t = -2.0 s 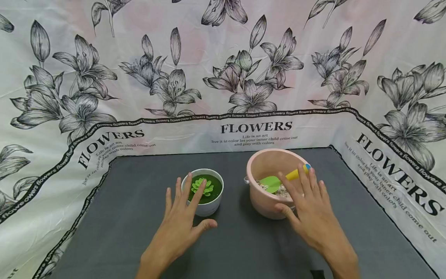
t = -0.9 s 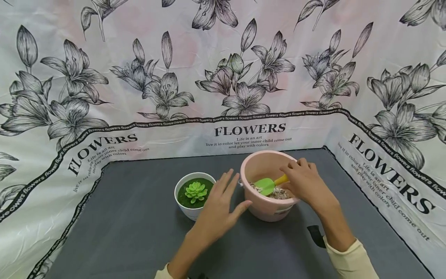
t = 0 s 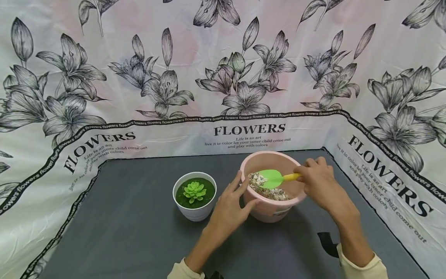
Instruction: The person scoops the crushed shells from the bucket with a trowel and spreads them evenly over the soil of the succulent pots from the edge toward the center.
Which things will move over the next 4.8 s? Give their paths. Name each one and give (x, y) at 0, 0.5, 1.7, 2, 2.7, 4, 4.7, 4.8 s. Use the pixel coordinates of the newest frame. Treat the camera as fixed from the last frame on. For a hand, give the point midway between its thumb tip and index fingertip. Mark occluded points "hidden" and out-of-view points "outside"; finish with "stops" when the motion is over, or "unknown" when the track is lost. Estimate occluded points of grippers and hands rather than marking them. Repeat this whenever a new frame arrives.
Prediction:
green trowel with yellow handle: (283, 178) (291, 173) (267, 176) (260, 177) (239, 177) (210, 183) (199, 185) (198, 185)
left hand: (258, 187) (256, 188) (226, 183) (217, 183) (196, 189) (191, 194) (193, 198) (192, 199)
right hand: (297, 177) (308, 173) (285, 176) (277, 176) (256, 175) (227, 179) (210, 179) (211, 178)

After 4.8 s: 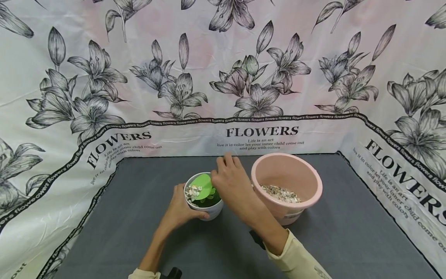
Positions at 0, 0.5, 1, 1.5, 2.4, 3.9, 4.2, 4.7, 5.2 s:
green trowel with yellow handle: (210, 184) (210, 183) (211, 183) (215, 182) (264, 178) (300, 183) (293, 185) (288, 186) (288, 186)
left hand: (204, 198) (202, 201) (203, 204) (203, 203) (222, 188) (273, 184) stops
right hand: (223, 177) (224, 178) (226, 178) (231, 178) (285, 177) (310, 182) (304, 186) (299, 184) (298, 183)

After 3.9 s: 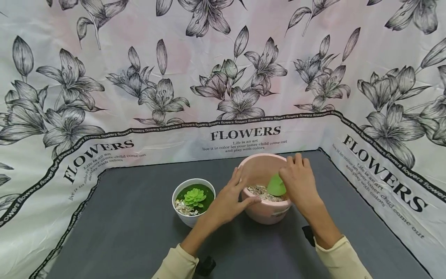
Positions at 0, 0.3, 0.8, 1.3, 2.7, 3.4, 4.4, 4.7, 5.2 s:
green trowel with yellow handle: (283, 181) (277, 183) (272, 185) (272, 185) (282, 173) (275, 168) (249, 172) (239, 175) (225, 179)
left hand: (257, 184) (258, 185) (257, 187) (257, 186) (251, 182) (235, 178) (203, 174) (196, 174) (189, 182)
right hand: (293, 180) (287, 183) (282, 182) (282, 181) (299, 169) (293, 165) (266, 170) (256, 171) (240, 176)

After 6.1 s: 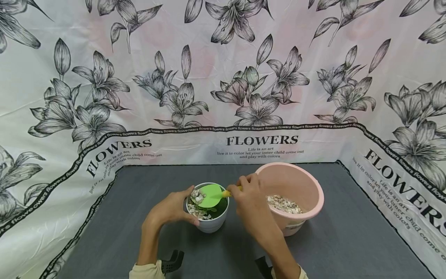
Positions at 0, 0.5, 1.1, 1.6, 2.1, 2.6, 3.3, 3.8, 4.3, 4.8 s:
green trowel with yellow handle: (222, 195) (220, 196) (221, 195) (220, 194) (219, 194) (223, 189) (263, 173) (285, 172) (295, 178) (301, 186)
left hand: (201, 202) (199, 209) (204, 202) (203, 209) (206, 205) (204, 206) (225, 180) (244, 188) (262, 198) (269, 200)
right hand: (238, 193) (230, 194) (233, 192) (232, 192) (231, 192) (236, 187) (277, 172) (301, 171) (311, 175) (311, 183)

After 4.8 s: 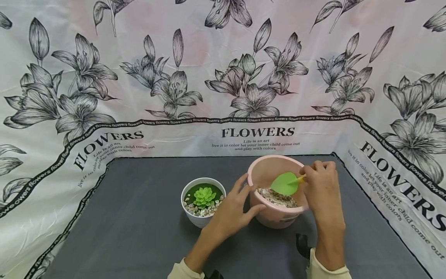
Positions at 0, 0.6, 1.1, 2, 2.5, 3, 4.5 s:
green trowel with yellow handle: (297, 181) (293, 188) (287, 191) (285, 191) (293, 185) (291, 182) (261, 179)
left hand: (264, 195) (263, 195) (263, 195) (262, 194) (262, 193) (253, 189) (222, 181)
right hand: (307, 178) (299, 186) (294, 188) (302, 180) (316, 178) (316, 176) (282, 173)

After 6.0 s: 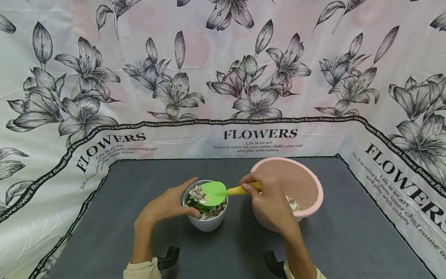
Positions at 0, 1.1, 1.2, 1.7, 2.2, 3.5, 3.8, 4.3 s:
green trowel with yellow handle: (227, 192) (214, 197) (214, 197) (213, 197) (211, 197) (268, 168) (291, 169) (305, 175)
left hand: (203, 194) (197, 207) (197, 208) (198, 204) (194, 209) (197, 199) (207, 189) (235, 184)
right hand: (244, 185) (226, 193) (226, 193) (221, 197) (219, 196) (293, 169) (315, 170) (323, 178)

